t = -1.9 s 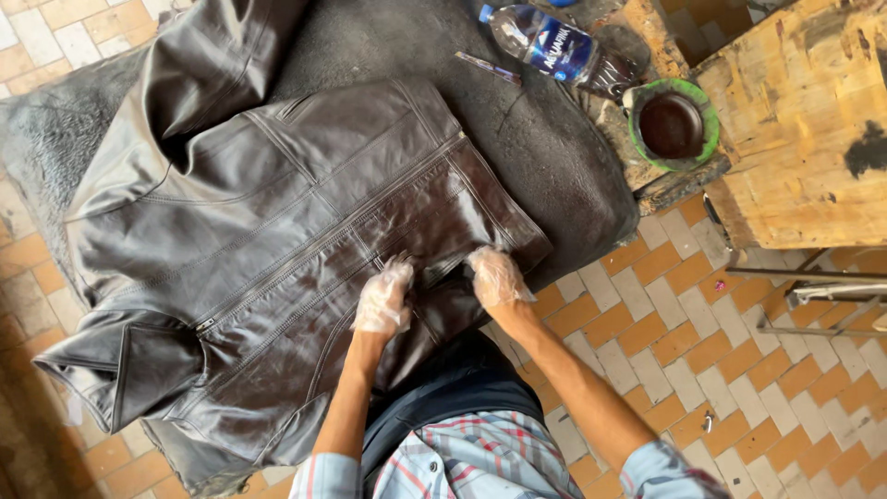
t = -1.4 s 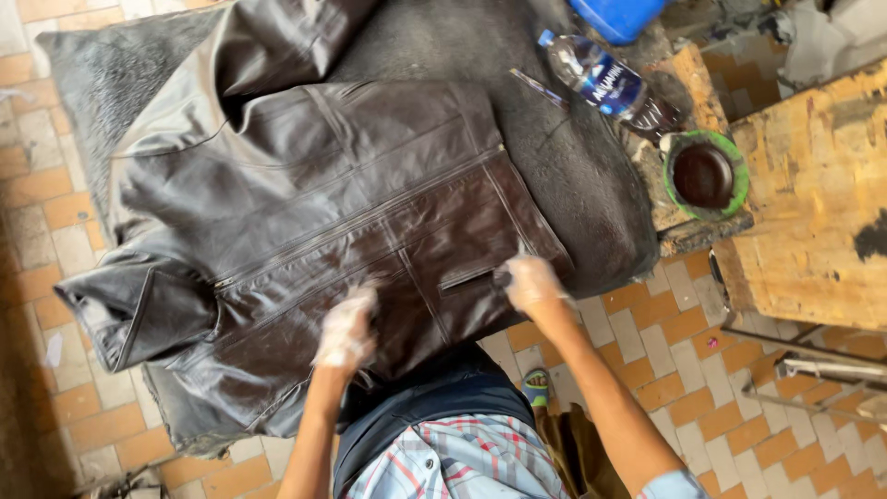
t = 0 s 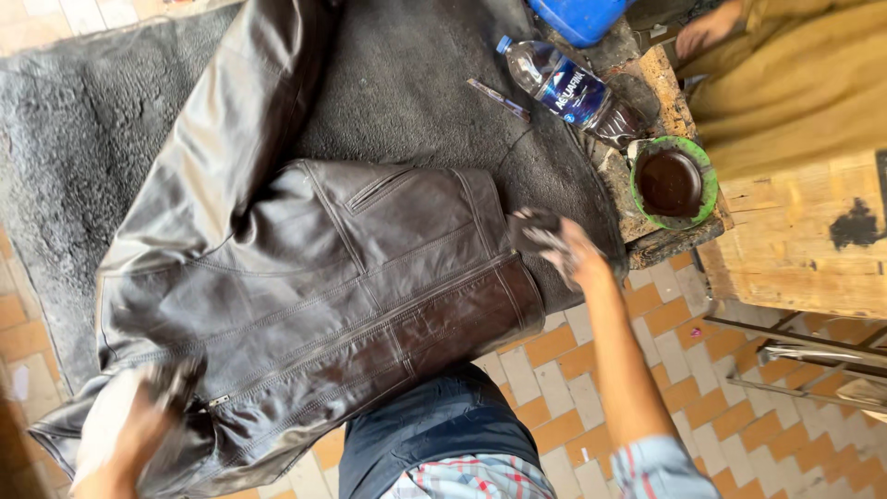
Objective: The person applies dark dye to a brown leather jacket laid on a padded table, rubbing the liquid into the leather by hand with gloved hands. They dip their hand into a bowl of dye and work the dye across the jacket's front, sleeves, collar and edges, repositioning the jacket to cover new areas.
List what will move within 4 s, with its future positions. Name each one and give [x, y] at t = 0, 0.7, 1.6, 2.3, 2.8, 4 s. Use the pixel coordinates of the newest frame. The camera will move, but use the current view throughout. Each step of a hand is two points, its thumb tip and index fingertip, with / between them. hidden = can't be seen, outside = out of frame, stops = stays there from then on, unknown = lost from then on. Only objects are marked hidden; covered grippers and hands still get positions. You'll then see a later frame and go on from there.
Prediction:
brown leather jacket: [298, 284] [278, 278] [311, 260] [295, 277] [298, 274] [290, 275]
small dark dye sponge: [538, 230] [486, 274] [651, 185] [327, 314] [328, 323] [384, 298]
left hand: [205, 365]/[189, 370] [362, 205]/[384, 191] [261, 333]/[244, 310] [206, 376]/[192, 344] [208, 377]/[196, 343] [194, 392]/[182, 349]
right hand: [561, 239]/[536, 216] [467, 306]/[458, 288] [651, 192]/[654, 176] [356, 311]/[332, 309] [356, 323]/[328, 321] [384, 304]/[369, 298]

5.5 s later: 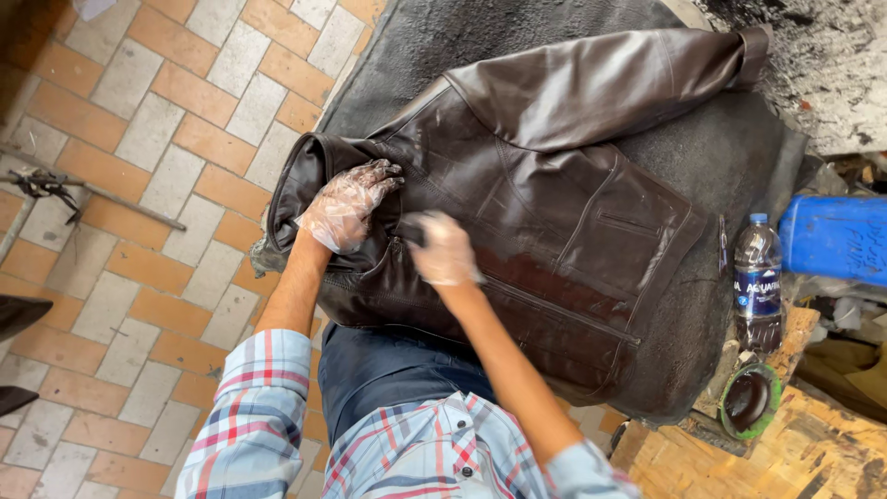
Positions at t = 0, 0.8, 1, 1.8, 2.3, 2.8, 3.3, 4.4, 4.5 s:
brown leather jacket: [506, 208] [495, 222] [494, 217] [480, 214] [472, 217] [471, 212] [469, 212] [458, 215] [457, 219]
small dark dye sponge: [412, 231] [433, 257] [532, 305] [633, 341] [625, 336] [602, 325] [636, 332] [627, 293] [654, 291]
left hand: [364, 212]/[399, 180] [362, 207]/[392, 183] [364, 207]/[394, 186] [355, 204]/[381, 189] [350, 202]/[369, 194] [344, 199]/[360, 194] [342, 200]/[358, 194] [331, 207]/[348, 199] [329, 207]/[345, 199]
right hand: [419, 243]/[418, 223] [448, 282]/[440, 261] [539, 312]/[530, 295] [628, 340]/[618, 323] [623, 344]/[616, 330] [624, 338]/[614, 323] [622, 335]/[618, 322] [630, 295]/[639, 289] [637, 293]/[644, 285]

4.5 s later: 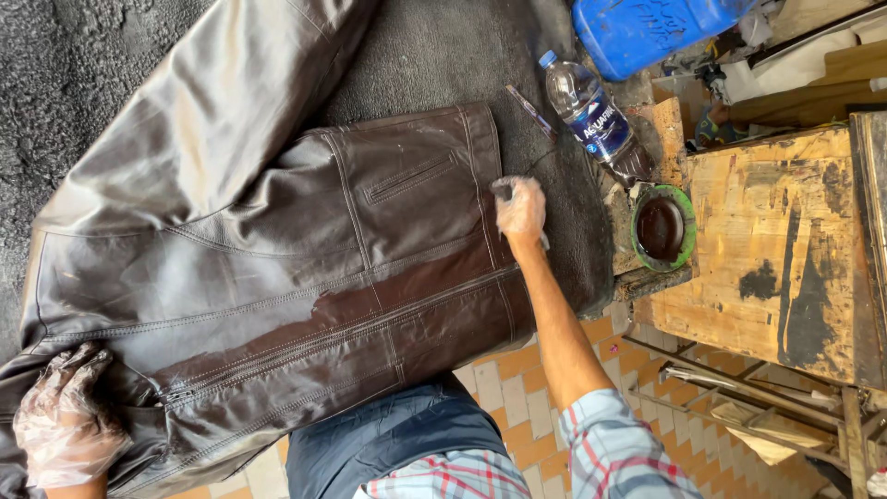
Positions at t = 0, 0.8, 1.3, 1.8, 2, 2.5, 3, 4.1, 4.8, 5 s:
brown leather jacket: [263, 277] [269, 282] [269, 279] [270, 277] [271, 278] [268, 278] [276, 275] [288, 276] [291, 282] [292, 265]
small dark dye sponge: [504, 190] [496, 166] [478, 148] [488, 113] [523, 108] [440, 131] [417, 113] [289, 140] [276, 129] [307, 115]
left hand: [93, 392]/[104, 371] [91, 399]/[104, 377] [97, 403]/[108, 380] [99, 400]/[113, 371] [100, 401]/[115, 370] [106, 398]/[113, 357] [116, 392]/[124, 350] [168, 169]/[154, 158] [178, 152]/[162, 145] [181, 142]/[177, 142]
right hand: [492, 203]/[492, 192] [488, 170]/[490, 158] [482, 146]/[484, 132] [493, 118]/[493, 104] [500, 120]/[497, 102] [462, 123]/[455, 112] [414, 118]/[404, 108] [299, 146]/[285, 128] [292, 134]/[286, 122] [312, 131]/[301, 116]

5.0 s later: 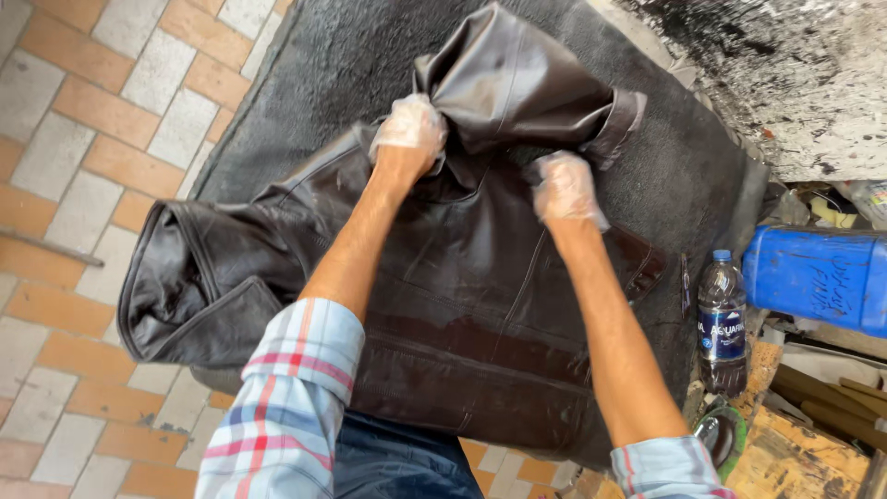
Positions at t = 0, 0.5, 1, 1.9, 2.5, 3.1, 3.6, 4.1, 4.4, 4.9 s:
brown leather jacket: [437, 270] [418, 285] [407, 282] [410, 281] [408, 279] [418, 284] [426, 283] [408, 284] [412, 283] [426, 280]
small dark dye sponge: [536, 173] [490, 196] [461, 207] [366, 194] [363, 155] [332, 184] [339, 238] [310, 192] [355, 121] [336, 242]
left hand: [436, 125]/[432, 122] [380, 190]/[434, 134] [283, 207]/[292, 162] [295, 211]/[283, 182] [293, 216]/[282, 179] [284, 220]/[262, 186] [295, 225]/[269, 190] [269, 225]/[254, 207] [277, 219]/[259, 205] [286, 213]/[262, 190]
right hand: [529, 186]/[532, 171] [488, 205]/[486, 191] [456, 214]/[450, 197] [389, 197]/[368, 177] [375, 147]/[372, 128] [332, 204]/[328, 183] [337, 251]/[329, 227] [321, 202]/[303, 187] [345, 135]/[340, 114] [342, 261]/[340, 236]

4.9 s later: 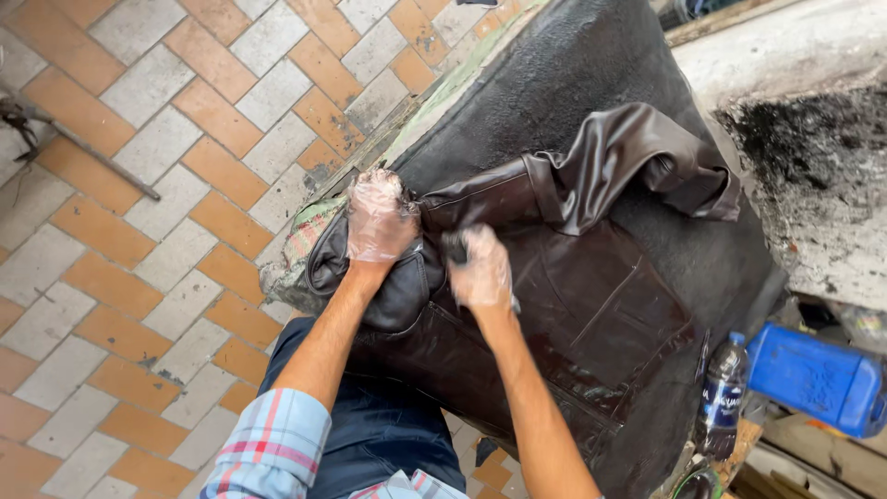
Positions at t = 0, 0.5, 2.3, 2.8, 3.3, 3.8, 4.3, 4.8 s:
brown leather jacket: [513, 298] [510, 292] hidden [486, 273] [498, 286] [479, 274] [465, 267] [467, 265]
small dark dye sponge: [456, 247] [449, 307] [662, 481] [593, 375] [616, 398] [613, 391] [619, 378] [626, 354]
right hand: [455, 264]/[462, 243] [443, 308]/[445, 290] [662, 479]/[683, 478] [594, 372]/[595, 364] [611, 388]/[612, 378] [608, 390]/[601, 376] [617, 380]/[610, 364] [621, 357]/[613, 343]

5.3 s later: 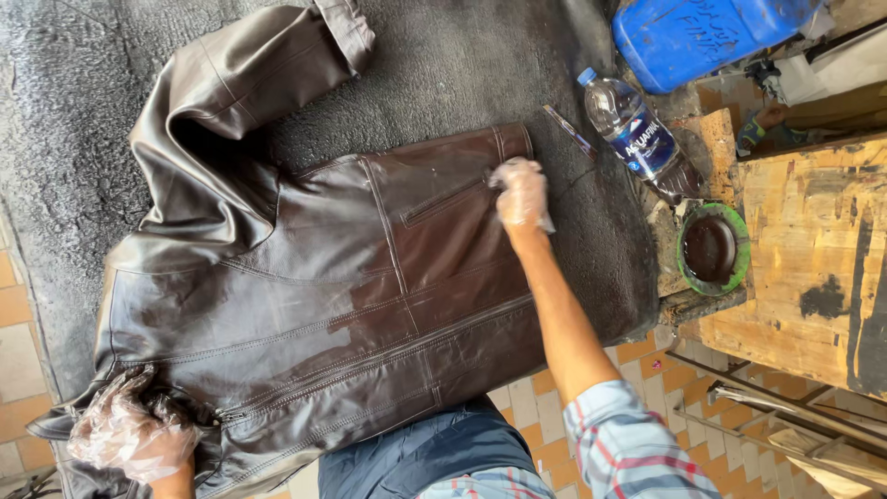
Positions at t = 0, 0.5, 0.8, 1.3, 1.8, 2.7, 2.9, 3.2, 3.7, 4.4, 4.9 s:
small dark dye sponge: [499, 180] [493, 163] [398, 198] [403, 174] [389, 168] [492, 177] [492, 174] [461, 172] [458, 171] [490, 180] [484, 180]
left hand: [158, 405]/[151, 390] [154, 407]/[146, 395] [155, 408]/[147, 399] [157, 406]/[152, 393] [154, 412]/[139, 400] [426, 226]/[421, 214] [418, 223]/[415, 221] [413, 228]/[412, 221] [412, 224]/[412, 214] [403, 222]/[401, 207] [428, 216]/[426, 207]
right hand: [498, 186]/[479, 181] [493, 167]/[472, 164] [416, 203]/[395, 204] [411, 182]/[392, 182] [399, 180]/[373, 175] [491, 182]/[483, 169] [490, 179]/[482, 164] [461, 179]/[453, 165] [453, 182]/[442, 164] [485, 190]/[478, 171] [476, 188]/[473, 171]

